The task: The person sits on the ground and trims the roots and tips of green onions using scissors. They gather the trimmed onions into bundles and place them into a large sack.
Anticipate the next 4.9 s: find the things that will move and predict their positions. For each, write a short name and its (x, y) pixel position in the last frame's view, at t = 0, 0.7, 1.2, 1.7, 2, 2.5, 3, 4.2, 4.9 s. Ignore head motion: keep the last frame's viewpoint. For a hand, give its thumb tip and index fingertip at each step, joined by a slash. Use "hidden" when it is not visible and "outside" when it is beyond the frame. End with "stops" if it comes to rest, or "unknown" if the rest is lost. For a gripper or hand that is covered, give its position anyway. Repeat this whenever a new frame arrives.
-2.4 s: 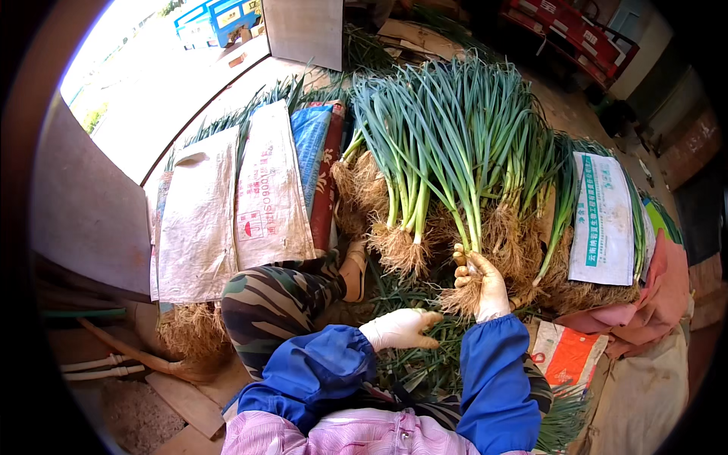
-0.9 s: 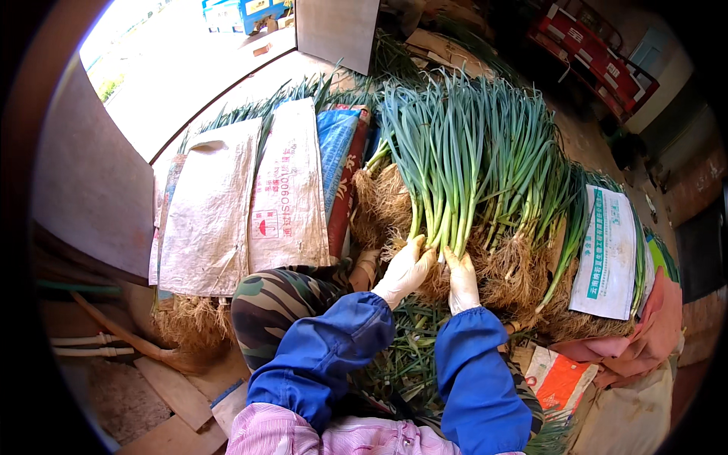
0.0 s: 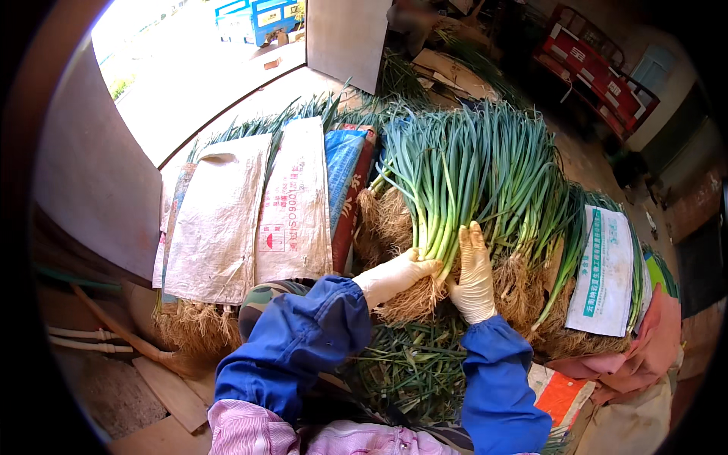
bunch of green onions: (439, 210) (701, 289) (616, 446) (469, 383) (468, 373) (441, 369) (445, 373) (412, 372) (404, 391)
single thin rootless green onion: hidden hidden hidden (452, 300) (449, 306) (395, 280) (416, 288) (565, 226) (549, 288)

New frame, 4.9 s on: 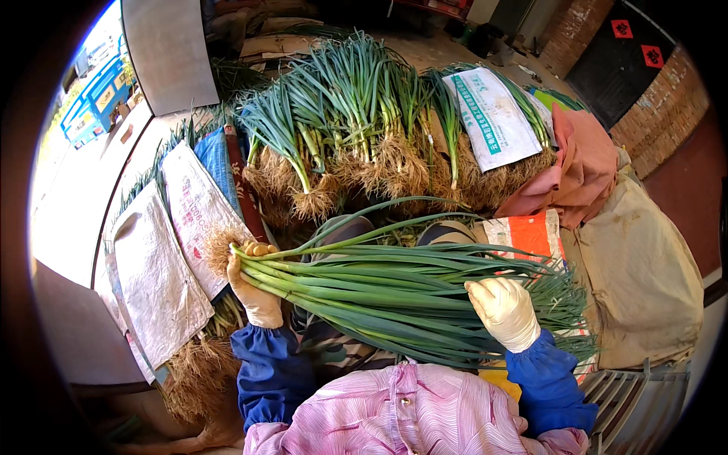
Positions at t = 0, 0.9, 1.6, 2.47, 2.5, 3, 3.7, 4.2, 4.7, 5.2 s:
bunch of green onions: (364, 290) (377, 300) (370, 304) (358, 275) (360, 272) (360, 281) (354, 282) (336, 291) (309, 291) (302, 287)
left hand: (233, 256)/(248, 248) (206, 278)/(208, 263) (229, 271)/(217, 251) (216, 267)/(204, 257) (216, 266)/(205, 256) (218, 265)/(208, 252) (215, 266)/(205, 252) (183, 274)/(179, 259) (164, 279)/(162, 265) (173, 277)/(164, 264)
right hand: (477, 297)/(475, 287) (562, 361)/(560, 360) (564, 329)/(562, 328) (513, 282)/(514, 270) (504, 280)/(505, 271) (493, 291)/(510, 271) (487, 287)/(500, 260) (521, 341)/(520, 335) (468, 316)/(468, 311) (480, 276)/(485, 267)

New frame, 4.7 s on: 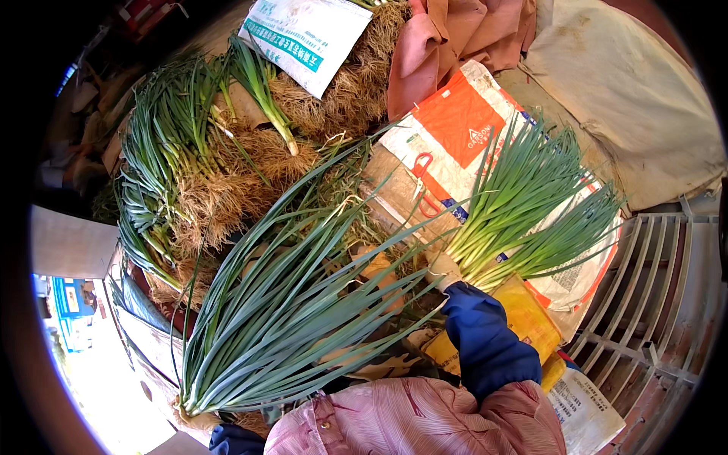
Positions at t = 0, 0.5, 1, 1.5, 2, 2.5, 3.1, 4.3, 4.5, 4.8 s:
red-handled scissors: (425, 187) (425, 187) (483, 227) (447, 348) (474, 347) (455, 347) (452, 352) (456, 289) (474, 274) (464, 273)
right hand: (429, 264)/(428, 255) (422, 204)/(424, 187) (480, 241)/(486, 213) (457, 351)/(434, 338) (475, 355)/(474, 327) (447, 350)/(445, 336) (444, 343)/(444, 336) (482, 273)/(482, 263) (480, 268)/(484, 249) (461, 270)/(466, 249)

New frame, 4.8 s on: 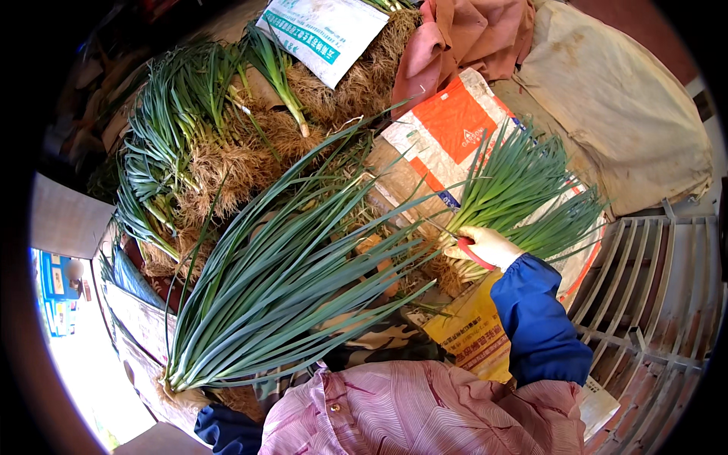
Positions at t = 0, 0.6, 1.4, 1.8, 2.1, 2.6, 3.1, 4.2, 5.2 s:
red-handled scissors: (461, 241) (493, 216) (468, 214) (449, 198) (491, 224) (438, 226) (414, 258) (436, 242) (399, 230)
left hand: (166, 381)/(161, 371) (166, 382)/(162, 369) (165, 383)/(161, 371) (167, 384)/(164, 371) (170, 381)/(164, 374) (171, 385)/(165, 376) (174, 380)/(169, 370) (174, 380)/(168, 370) (170, 393)/(156, 388)
right hand: (455, 248)/(459, 232) (497, 223)/(503, 210) (474, 223)/(480, 214) (439, 198)/(443, 203) (483, 231)/(478, 224) (440, 241)/(444, 206) (403, 279)/(410, 249) (419, 257)/(437, 231) (392, 251)/(402, 217)

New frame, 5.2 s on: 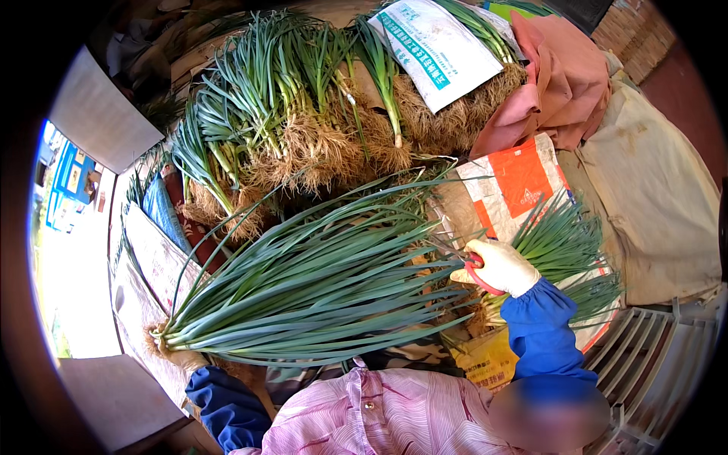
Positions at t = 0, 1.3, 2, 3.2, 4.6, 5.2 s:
red-handled scissors: (469, 262) (464, 268) (476, 250) (465, 261) (468, 229) (459, 231)
right hand: (459, 278)/(472, 251) (450, 284)/(456, 260) (465, 264)/(480, 240) (452, 276)/(456, 255) (483, 228)/(483, 216) (474, 227)/(471, 217)

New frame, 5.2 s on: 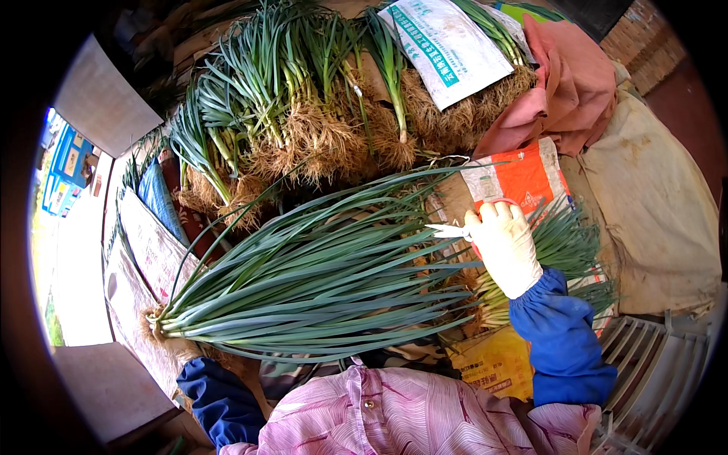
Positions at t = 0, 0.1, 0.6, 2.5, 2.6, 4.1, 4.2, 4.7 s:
bunch of green onions: (307, 287) (307, 286) (306, 287) (275, 315) (276, 315) (181, 299) (170, 293) (535, 131)
red-handled scissors: (464, 232) (455, 236) (462, 220) (456, 214) (453, 215) hidden hidden (125, 232)
left hand: (156, 324)/(148, 311) (155, 324)/(147, 311) (154, 322)/(146, 311) (117, 338)/(121, 331) (117, 338)/(121, 331) (65, 268)/(70, 248) (57, 239)/(65, 218) (203, 371)/(175, 340)
right hand: (479, 229)/(477, 218) (477, 233)/(477, 227) (475, 225)/(478, 212) (441, 225)/(456, 202) (439, 223)/(453, 202) (155, 198)/(160, 117) (132, 211)/(137, 115) unknown

